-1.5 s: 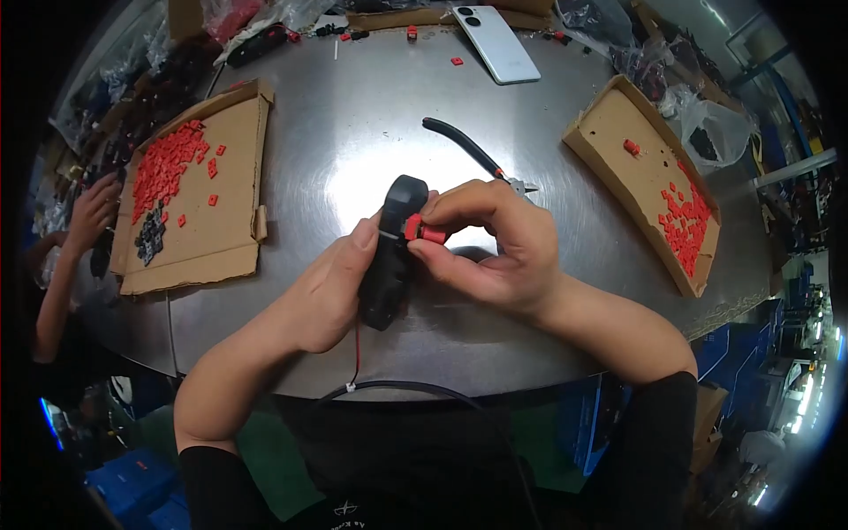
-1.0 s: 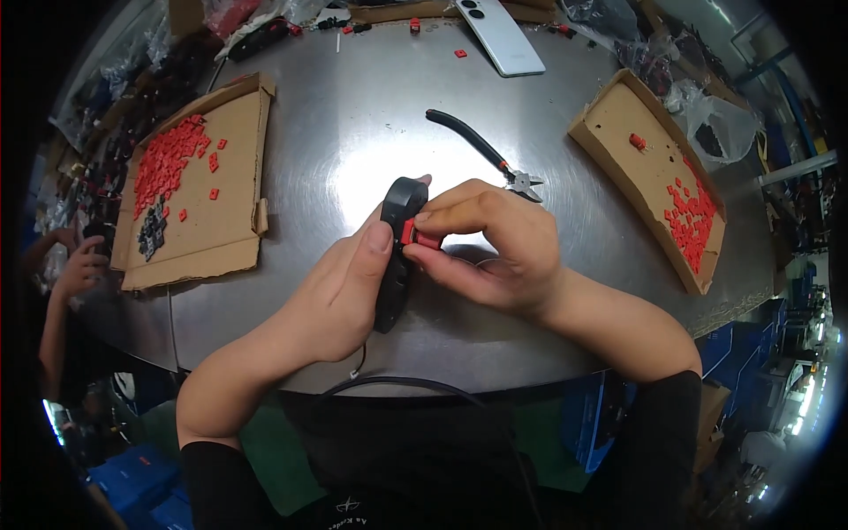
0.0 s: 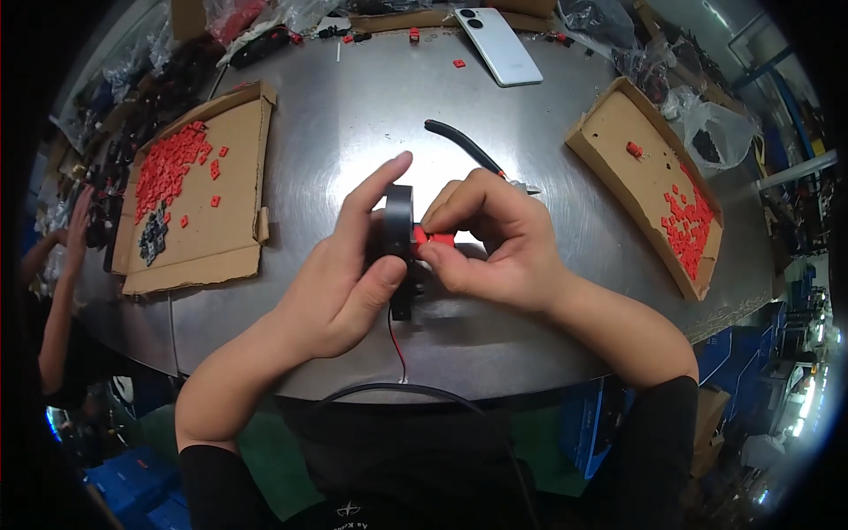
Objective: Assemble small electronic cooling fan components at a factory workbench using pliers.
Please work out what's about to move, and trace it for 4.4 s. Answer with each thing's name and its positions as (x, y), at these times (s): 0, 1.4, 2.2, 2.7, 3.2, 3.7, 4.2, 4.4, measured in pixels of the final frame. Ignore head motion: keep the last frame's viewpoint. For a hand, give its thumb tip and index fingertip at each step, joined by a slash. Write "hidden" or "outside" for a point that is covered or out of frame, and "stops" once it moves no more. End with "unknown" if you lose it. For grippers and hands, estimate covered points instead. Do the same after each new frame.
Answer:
black plastic housing with wire: (399, 249) (346, 189) (259, 195) (382, 251) (405, 252) (411, 262) (435, 274) (435, 279)
red switch knob: (432, 241) (382, 196) (317, 170) (424, 223) (435, 212) (438, 231) (462, 225) (465, 225)
left hand: (408, 267)/(390, 152) (345, 216)/(341, 171) (271, 182)/(285, 152) (375, 231)/(376, 216) (396, 216)/(397, 201) (398, 229)/(414, 210) (409, 239)/(416, 226) (412, 244)/(415, 229)
right hand: (428, 262)/(435, 233) (387, 217)/(388, 195) (309, 207)/(321, 182) (414, 233)/(415, 213) (428, 227)/(431, 205) (427, 244)/(431, 219) (449, 240)/(450, 220) (449, 240)/(449, 221)

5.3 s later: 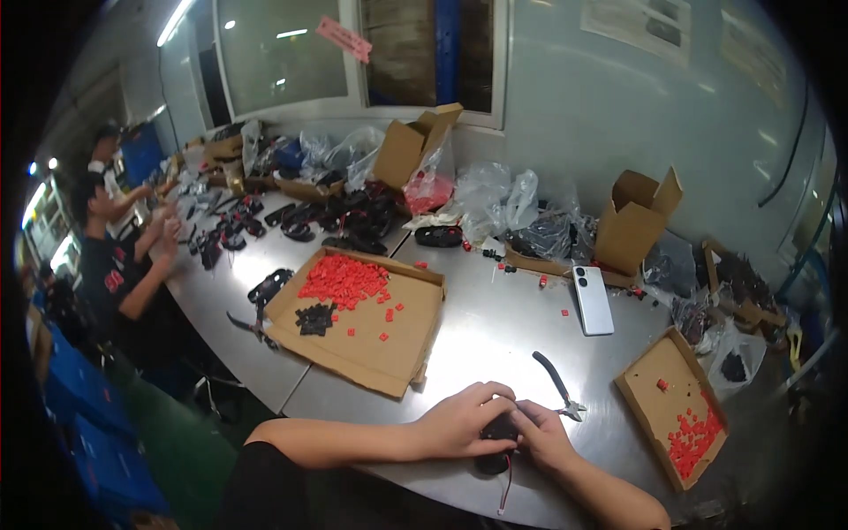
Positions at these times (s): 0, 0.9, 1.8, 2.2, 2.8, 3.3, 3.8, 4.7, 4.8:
black plastic housing with wire: (497, 441) (499, 450) (498, 452) (495, 449) (495, 450) (492, 448) (478, 445) (488, 440) (497, 438)
open brown cardboard box: (412, 148) (415, 162) (381, 136) (400, 151) (383, 137) (406, 155) stops
plastic bag of red parts: (429, 188) (429, 188) (429, 188) (433, 186) (407, 160) (418, 197) stops
crumpled clear plastic bag: (482, 196) (482, 196) (482, 196) (482, 196) (482, 196) (482, 196) (465, 192) (489, 195) (457, 218)
left hand: (508, 440)/(507, 414) (408, 196)/(431, 181) (412, 160)/(410, 136) (422, 184)/(420, 172) (394, 157)/(392, 146) (531, 229)/(541, 188) (475, 205)/(452, 183) (515, 241)/(501, 222) (541, 267)/(533, 248)
right hand: (512, 415)/(498, 409) (504, 441)/(488, 432) (506, 441)/(490, 431) (500, 439)/(485, 427) (496, 440)/(481, 430) (493, 436)/(476, 427) (474, 429)/(457, 422) (493, 422)/(479, 415) (505, 419)/(493, 412)

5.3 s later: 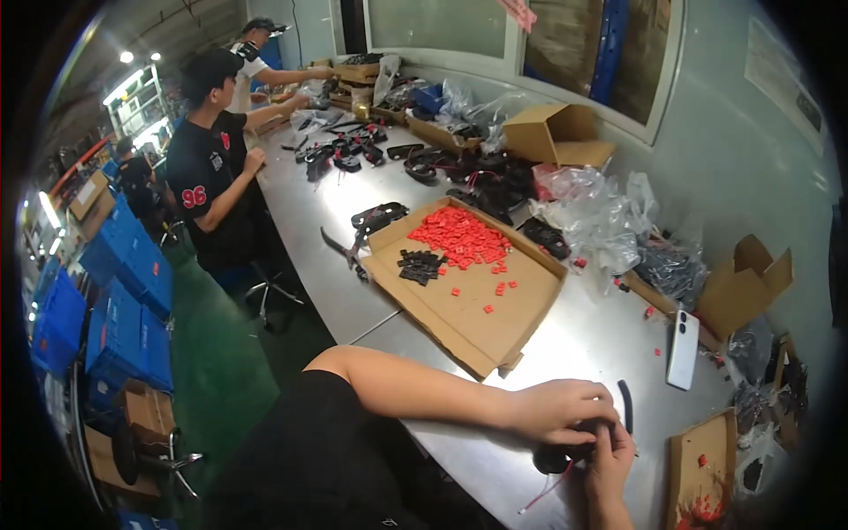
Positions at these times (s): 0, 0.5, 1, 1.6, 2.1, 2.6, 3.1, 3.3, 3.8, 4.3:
black plastic housing with wire: (567, 448) (582, 438) (584, 434) (565, 439) (569, 426) (575, 433) (570, 433) (574, 438) (588, 430) (590, 428)
left hand: (588, 440)/(619, 416) (595, 423)/(626, 391) (593, 417)/(610, 400) (577, 422)/(589, 418) (580, 407)/(584, 399) (579, 414)/(589, 406) (577, 415)/(583, 405) (581, 417)/(586, 410) (584, 414)/(592, 406) (582, 423)/(609, 387)
right hand: (603, 425)/(595, 416) (613, 429)/(608, 417) (613, 427)/(616, 423) (586, 437)/(595, 436) (579, 438)/(595, 420) (582, 437)/(596, 424) (580, 438)/(592, 427) (583, 437)/(598, 427) (591, 437)/(612, 428) (589, 443)/(608, 435)

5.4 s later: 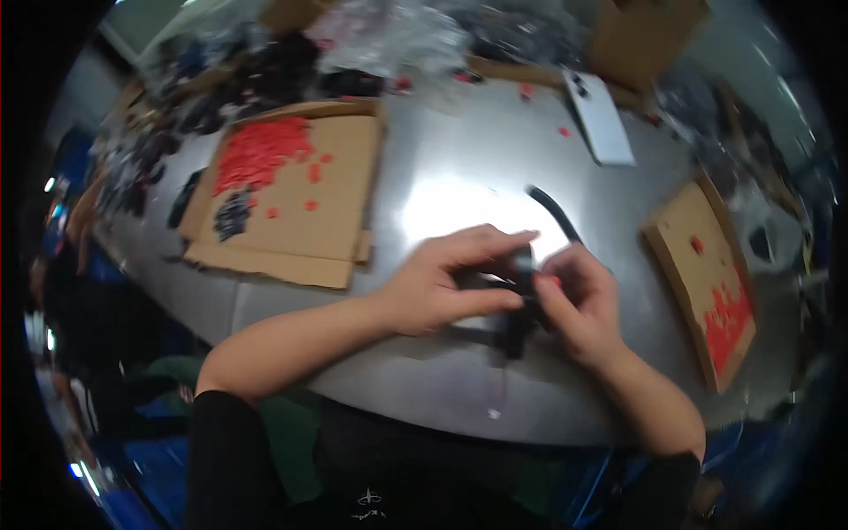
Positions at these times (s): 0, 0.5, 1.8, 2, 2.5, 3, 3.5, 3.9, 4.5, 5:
black plastic housing with wire: (519, 302) (526, 302) (554, 265) (554, 275) (545, 306) (530, 285) (502, 312) (467, 262) (469, 282) (483, 333)
red switch knob: (550, 282) hidden hidden hidden (593, 278) (551, 299) hidden hidden hidden (490, 343)
left hand: (507, 310)/(532, 241) (524, 284)/(562, 236) (549, 269)/(544, 217) (553, 270)/(546, 225) (548, 310)/(557, 269) (515, 314)/(531, 277) (473, 335)/(501, 310) (521, 299)/(521, 285) (528, 331)/(530, 320) (458, 329)/(503, 274)
right hand: (534, 286)/(543, 282) (560, 280)/(564, 273) (565, 242)/(566, 241) (578, 250)/(580, 246) (578, 281)/(588, 281) (538, 310)/(550, 292) (509, 335)/(517, 320) (541, 308)/(536, 285) (517, 330)/(520, 274) (499, 367)/(496, 303)

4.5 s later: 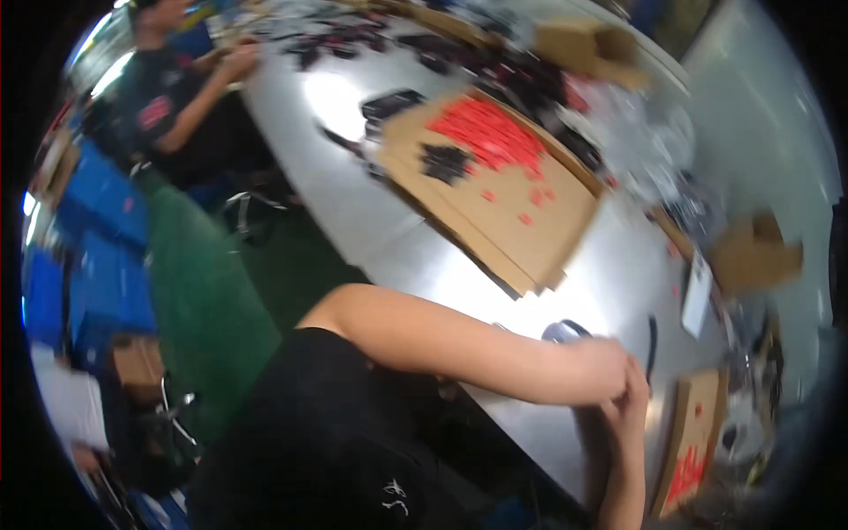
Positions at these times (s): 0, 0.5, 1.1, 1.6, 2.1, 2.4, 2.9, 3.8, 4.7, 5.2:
black plastic housing with wire: (572, 338) (578, 378) (578, 387) (603, 380) (611, 373) (608, 377) (605, 375) (594, 370) stops
small red square clip: (525, 219) (525, 219) (525, 219) (525, 219) (525, 219) (522, 217) (629, 315) (604, 371) (598, 381) (601, 377)
left hand: (594, 393)/(594, 387) (565, 366)/(618, 347) (554, 383)/(597, 352) (586, 391)/(597, 349) (600, 391)/(598, 357) (593, 392)/(595, 362) (596, 390)/(592, 353) (583, 386)/(582, 350) stops
right hand: (587, 389)/(610, 353) (567, 408)/(591, 363) (572, 411)/(593, 365) (590, 400)/(613, 358) (654, 333)/(653, 317) (531, 222)/(537, 207) (631, 319)/(644, 322) (604, 383)/(612, 373) (597, 394)/(605, 384) (608, 405)/(607, 382)

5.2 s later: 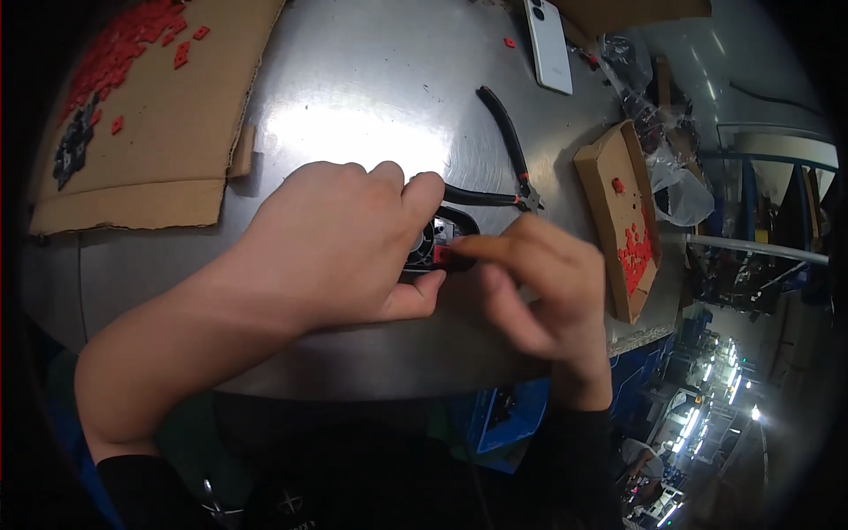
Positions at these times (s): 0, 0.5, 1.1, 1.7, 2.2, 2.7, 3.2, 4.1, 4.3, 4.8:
black plastic housing with wire: (432, 241) (436, 239) (431, 249) (442, 312) (448, 311) (454, 309) (436, 307) (451, 306) (445, 301) (421, 311)
small red square clip: (440, 254) (439, 251) (435, 264) (447, 324) (454, 319) (456, 315) (445, 319) (456, 319) (452, 314) (437, 314)
black-handled cutting pliers: (511, 180) (511, 180) (511, 180) (584, 226) (501, 344) (500, 341) (566, 416) (555, 347) (569, 355) (643, 389)
left hand: (417, 273)/(394, 207) (418, 272)/(393, 207) (417, 280)/(395, 217) (412, 342)/(409, 289) (419, 338)/(414, 285) (426, 333)/(416, 283) (423, 338)/(408, 280) (428, 335)/(411, 279) (419, 334)/(412, 272) (415, 329)/(410, 270)
right hand: (480, 289)/(458, 252) (479, 286)/(456, 256) (472, 211)/(517, 107) (586, 206)/(581, 165) (702, 427)/(602, 412) (677, 450)/(576, 420) (615, 485)/(521, 423) (704, 371)/(631, 343) (685, 404)/(597, 349) (619, 338)/(567, 312)

